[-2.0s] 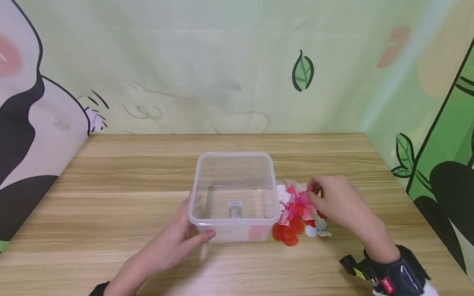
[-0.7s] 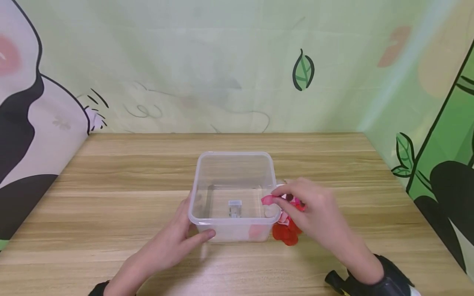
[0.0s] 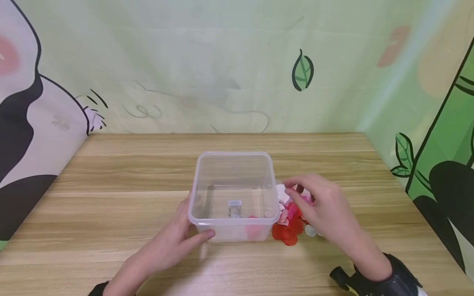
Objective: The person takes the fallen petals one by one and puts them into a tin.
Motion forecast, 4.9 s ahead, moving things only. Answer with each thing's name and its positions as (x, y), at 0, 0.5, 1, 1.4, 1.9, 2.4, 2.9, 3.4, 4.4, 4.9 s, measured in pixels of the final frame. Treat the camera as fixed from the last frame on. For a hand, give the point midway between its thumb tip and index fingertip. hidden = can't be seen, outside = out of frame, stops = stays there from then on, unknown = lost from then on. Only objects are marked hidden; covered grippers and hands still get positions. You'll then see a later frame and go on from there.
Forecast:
bright pink petal: (293, 210) (293, 210) (293, 210) (290, 210) (291, 205) (289, 191) (280, 186) (267, 200) (266, 210) (246, 230)
right hand: (278, 187) (283, 195) (285, 204) (285, 205) (287, 200) (284, 189) (279, 185) (267, 197) (264, 200) (274, 191)

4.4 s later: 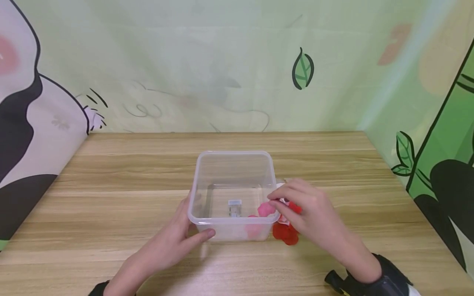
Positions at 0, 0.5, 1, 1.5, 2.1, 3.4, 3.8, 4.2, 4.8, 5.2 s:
bright pink petal: (266, 210) (246, 230) stops
red petal: (295, 208) (295, 208) (295, 208) (295, 208) (294, 208) (281, 188) (269, 200) (257, 214) hidden hidden
right hand: (264, 199) (274, 190) (288, 191) (289, 203) (290, 203) (280, 187) (268, 196) (270, 194) (283, 191) (294, 214)

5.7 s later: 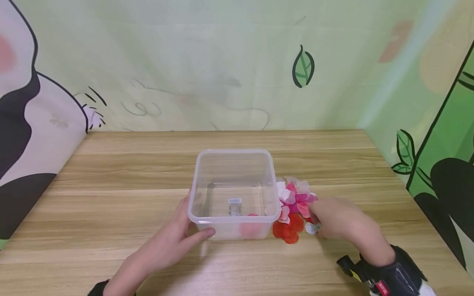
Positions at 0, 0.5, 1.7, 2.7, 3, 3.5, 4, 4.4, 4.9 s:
pale blue-white flower petal: (313, 229) (313, 227) (303, 213) (279, 178) (262, 193) (253, 228) stops
right hand: (309, 224) (315, 222) (305, 210) (278, 188) (265, 197) (266, 195) (280, 199) (290, 226) (286, 234)

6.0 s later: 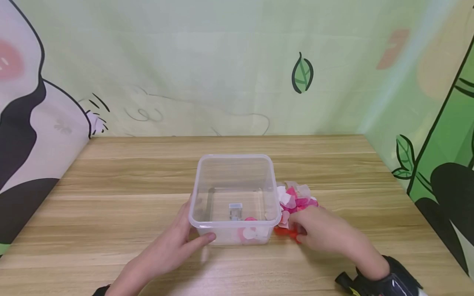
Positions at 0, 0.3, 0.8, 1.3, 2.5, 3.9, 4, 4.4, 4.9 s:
red petal: (287, 233) (289, 229) (291, 212) (286, 191) (242, 192) stops
red petal: (299, 231) (299, 231) (299, 231) (299, 231) (299, 231) (300, 233) (300, 234) (301, 234) (301, 220)
right hand: (288, 230) (291, 224) (288, 210) (282, 192) (280, 193) (295, 224) (295, 223) (299, 221) (298, 210)

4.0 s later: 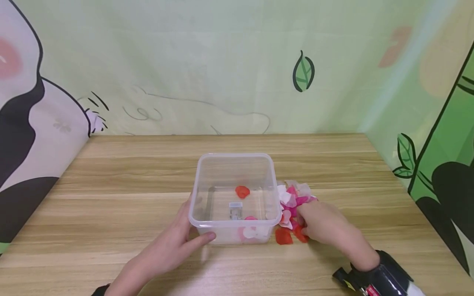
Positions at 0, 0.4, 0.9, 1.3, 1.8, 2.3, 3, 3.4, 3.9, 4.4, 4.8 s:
red petal: (300, 234) (301, 234) (302, 219) (294, 195) (280, 190) (271, 210) (258, 217) stops
two-tone pink petal: hidden hidden hidden hidden hidden hidden (308, 212) (308, 212) (307, 213) (309, 207) (306, 199)
right hand: (296, 222) (299, 220) (298, 209) (292, 192) (282, 188) (274, 194) (297, 187) (302, 206) (302, 209) (304, 205) (302, 197)

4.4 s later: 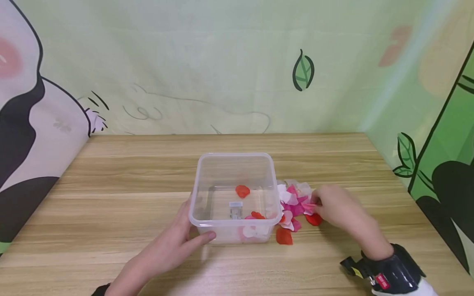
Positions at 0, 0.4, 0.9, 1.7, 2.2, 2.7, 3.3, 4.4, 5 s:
two-tone pink petal: (309, 206) (306, 198) (292, 189) (267, 198) (259, 230) stops
red petal: (284, 235) (284, 235) (284, 235) (284, 235) (284, 235) (284, 235) (282, 236) (285, 219) (282, 189)
right hand: (304, 204) (302, 196) (289, 188) (265, 197) (265, 196) (278, 201) (280, 232) (281, 218) (279, 189)

